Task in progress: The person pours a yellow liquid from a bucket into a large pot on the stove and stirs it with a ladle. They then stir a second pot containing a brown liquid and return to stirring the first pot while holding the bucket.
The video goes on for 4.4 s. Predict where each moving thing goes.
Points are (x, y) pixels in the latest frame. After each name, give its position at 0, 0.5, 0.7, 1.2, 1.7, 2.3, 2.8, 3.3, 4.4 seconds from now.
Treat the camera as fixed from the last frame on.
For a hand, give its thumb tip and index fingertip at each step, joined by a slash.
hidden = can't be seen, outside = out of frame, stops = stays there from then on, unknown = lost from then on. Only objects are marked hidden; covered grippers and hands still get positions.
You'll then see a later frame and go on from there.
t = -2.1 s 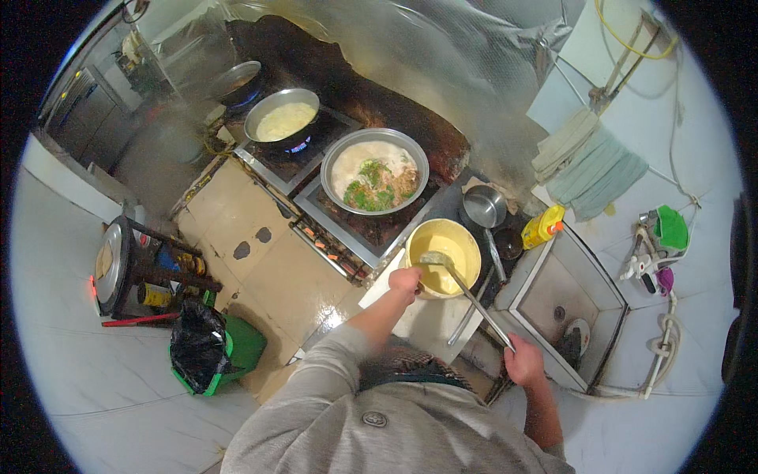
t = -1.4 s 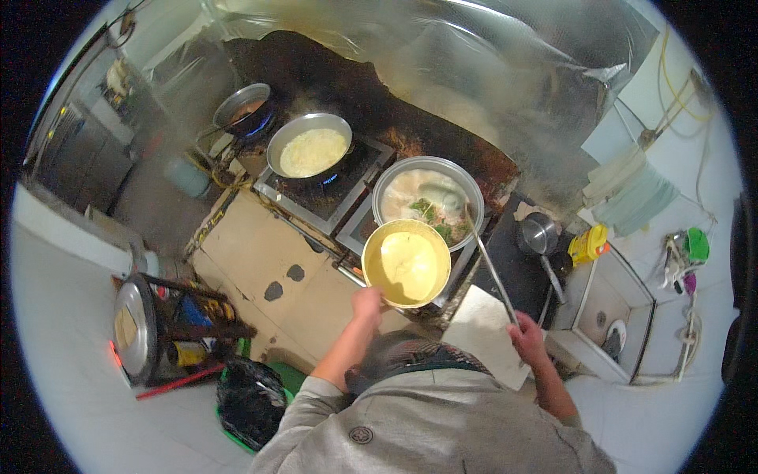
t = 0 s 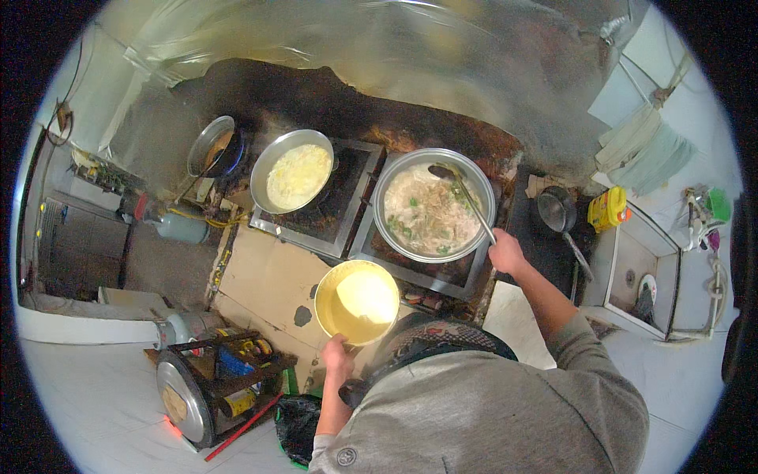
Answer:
yellow plastic bucket: (356, 302) (355, 297) (356, 289) (363, 243) (366, 222) (364, 219) (362, 217) stops
long steel ladle: (471, 206) (475, 239) (472, 253) (443, 243) (448, 234) (446, 255) (444, 234) (444, 251) (439, 243)
left hand: (343, 335)/(345, 331) (338, 329)/(340, 325) (336, 317)/(338, 315) (341, 263)/(340, 266) (350, 226)/(337, 229) (351, 221)/(335, 219) (352, 215)/(332, 216) (354, 210)/(333, 209) (360, 212)/(352, 220)
right hand: (494, 246)/(493, 239) (486, 274)/(486, 276) (494, 283)/(496, 285) (451, 260)/(454, 264) (458, 260)/(458, 247) (456, 272)/(454, 260) (455, 262)/(458, 245) (454, 269)/(454, 255) (449, 267)/(453, 251)

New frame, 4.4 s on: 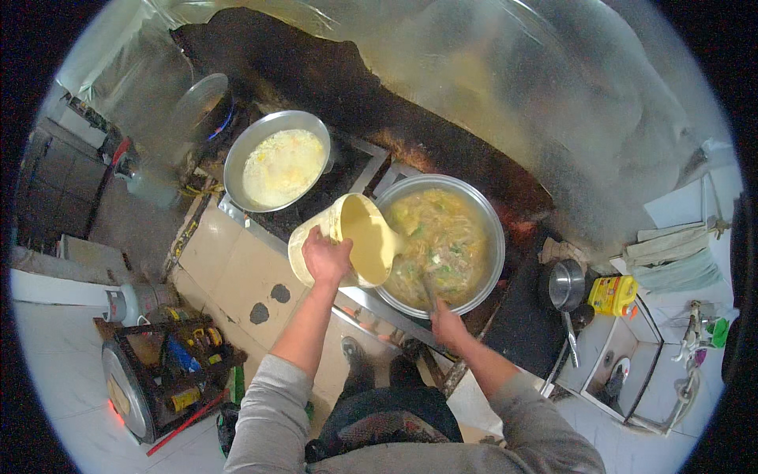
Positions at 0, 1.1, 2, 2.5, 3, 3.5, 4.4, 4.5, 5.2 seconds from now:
long steel ladle: (429, 290) (437, 280) (422, 291) (435, 283) (421, 303) (434, 278) stops
left hand: (346, 242)/(334, 247) (350, 245)/(328, 235) (353, 248)/(337, 246) (356, 245)/(341, 246) (358, 247)/(342, 249) (359, 248)/(337, 238) (361, 247)/(347, 247) (361, 247)/(346, 247) (369, 246)/(350, 247)

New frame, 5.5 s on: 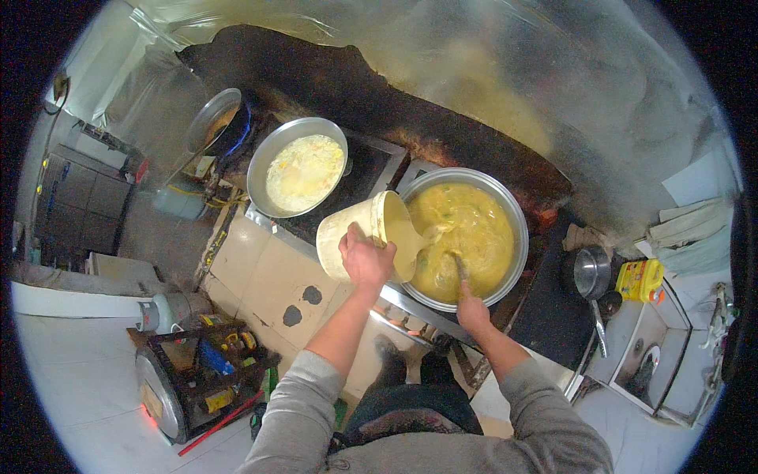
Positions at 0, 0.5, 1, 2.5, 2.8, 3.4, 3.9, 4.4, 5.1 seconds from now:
yellow plastic bucket: (366, 237) (366, 241) (354, 274) (327, 323) (333, 325) (340, 337) (340, 337) (343, 338) (324, 338)
long steel ladle: (462, 273) (450, 292) (446, 279) (453, 273) (445, 282) (449, 282) (443, 283) (459, 275) (494, 294)
left hand: (388, 246)/(372, 246) (372, 256)/(360, 255) (329, 299)/(328, 297) (304, 354)/(306, 348) (310, 353)/(313, 348) (318, 365)/(321, 359) (320, 368)/(323, 362) (321, 369)/(324, 363) (311, 373)/(316, 366)
right hand: (462, 309)/(466, 288) (452, 323)/(454, 297) (447, 312)/(453, 285) (446, 308)/(456, 281) (447, 311)/(453, 285) (451, 318)/(456, 291) (447, 315)/(449, 290) (453, 311)/(460, 288) (519, 339)/(525, 339)

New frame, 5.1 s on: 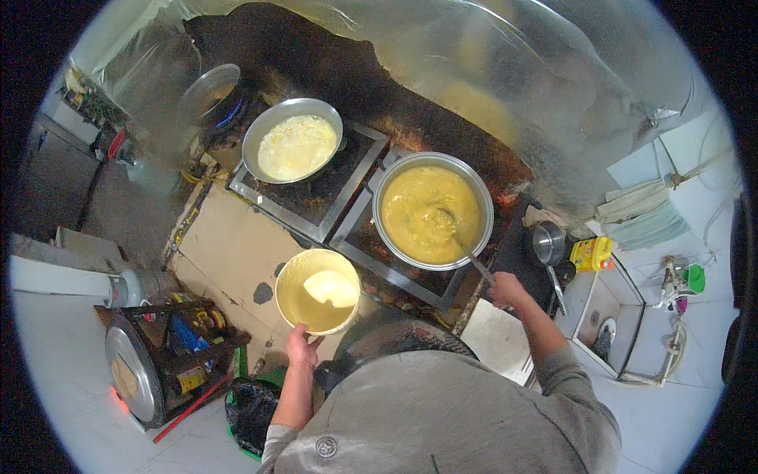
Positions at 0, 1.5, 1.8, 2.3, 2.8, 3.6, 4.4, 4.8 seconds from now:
yellow plastic bucket: (317, 292) (311, 307) (317, 305) (317, 321) (324, 310) (316, 320) (321, 309) (324, 308)
long steel ladle: (468, 252) (462, 255) (451, 265) (449, 206) (473, 256) (460, 223) (454, 275) (482, 272)
left hand: (305, 326)/(307, 320) (301, 344)/(302, 337) (308, 341)/(307, 335) (307, 356)/(308, 352) (314, 343)/(315, 339) (303, 356)/(304, 349) (308, 342)/(311, 336) (311, 340)/(314, 335)
right hand: (491, 290)/(496, 290) (482, 284)/(479, 276) (469, 289)/(467, 284) (461, 231)/(460, 229) (490, 286)/(486, 276) (467, 253)/(468, 238) (473, 295)/(465, 288) (501, 305)/(495, 293)

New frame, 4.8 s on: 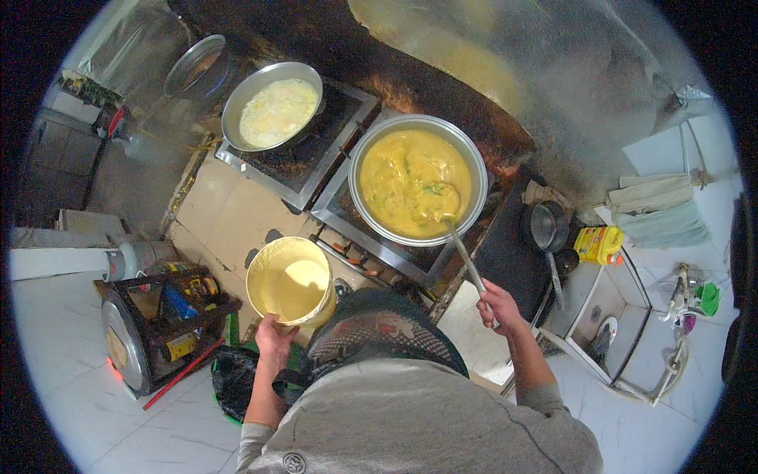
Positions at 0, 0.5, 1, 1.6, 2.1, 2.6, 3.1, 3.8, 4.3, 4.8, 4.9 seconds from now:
yellow plastic bucket: (290, 282) (286, 285) (275, 300) (255, 294) (244, 300) (244, 310) (258, 277) (266, 285) (274, 287) (287, 269) (288, 269)
long steel ladle: (464, 254) (484, 215) (456, 180) (450, 226) (407, 243) (426, 180) (455, 230) (422, 191) (442, 226) (422, 245) (433, 253)
left hand: (275, 315)/(280, 309) (274, 320)/(278, 312) (269, 331)/(272, 323) (253, 320)/(255, 315) (249, 329)/(250, 321) (245, 340)/(249, 332) (254, 310)/(257, 301) (254, 320)/(259, 312) (261, 320)/(265, 314) (270, 302)/(272, 295) (271, 301)/(274, 294)
right hand: (482, 294)/(478, 278) (499, 268)/(501, 247) (476, 231)/(476, 209) (458, 270)/(460, 259) (417, 273)/(417, 263) (436, 209)/(436, 208) (467, 268)/(464, 257) (435, 228)/(433, 212) (440, 262)/(449, 241) (438, 273)/(432, 260) (450, 280)/(444, 268)

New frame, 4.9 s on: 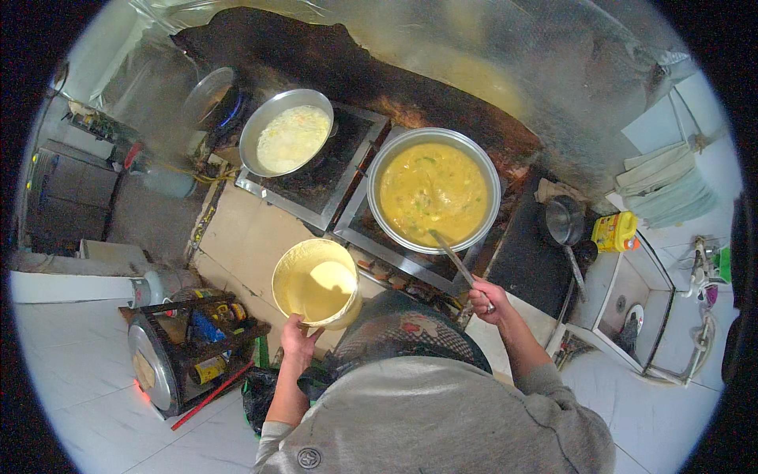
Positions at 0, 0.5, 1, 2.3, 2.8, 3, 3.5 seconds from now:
yellow plastic bucket: (316, 283) (317, 287) (313, 289) (551, 283) stops
long steel ladle: (455, 258) (490, 237) (489, 202) (447, 253) (440, 244) (428, 217) (464, 194)
left hand: (301, 317)/(303, 310) (303, 319)/(303, 314) (300, 323)/(301, 316) (533, 284)/(520, 283) (373, 261)/(363, 258) (284, 330)/(280, 334) (297, 371)/(294, 370)
right hand: (474, 282)/(467, 272) (506, 283)/(503, 264) (505, 253)/(506, 231) (449, 305)/(458, 290) (453, 272)/(453, 265) (444, 241)/(442, 236) (475, 224)/(474, 221)

